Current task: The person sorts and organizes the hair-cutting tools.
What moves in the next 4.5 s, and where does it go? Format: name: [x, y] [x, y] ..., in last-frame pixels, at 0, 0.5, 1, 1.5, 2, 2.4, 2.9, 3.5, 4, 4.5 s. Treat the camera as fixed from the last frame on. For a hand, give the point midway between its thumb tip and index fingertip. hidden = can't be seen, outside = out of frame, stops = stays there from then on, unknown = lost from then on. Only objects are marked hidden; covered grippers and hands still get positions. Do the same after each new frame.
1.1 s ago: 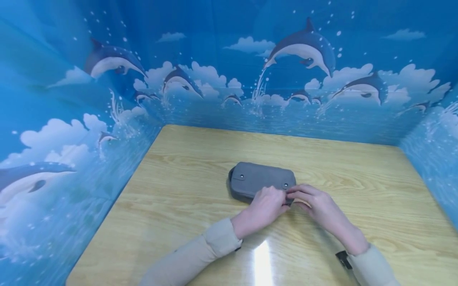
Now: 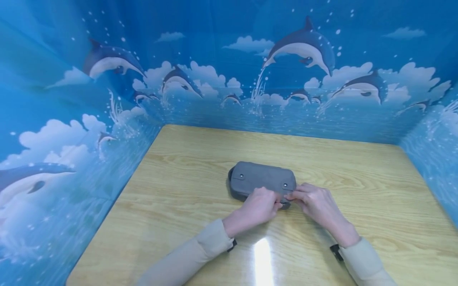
left hand: [279, 207] [274, 207] [264, 204] [254, 203] [249, 202] [240, 200] [237, 198] [224, 184] [228, 189] [229, 193]
right hand: [291, 200] [289, 200] [288, 200] [288, 200] [288, 200] [288, 200] [288, 200] [287, 200] [281, 199] [243, 195]

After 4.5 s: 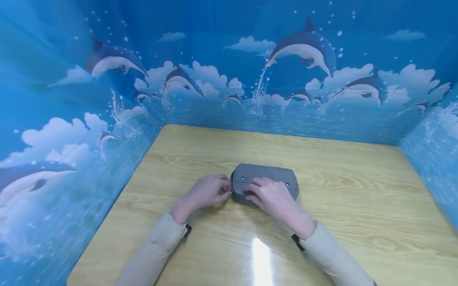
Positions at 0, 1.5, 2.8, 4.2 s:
left hand: [230, 193] [229, 175] [242, 163] [238, 164]
right hand: [245, 195] [235, 192] [235, 194] [292, 175]

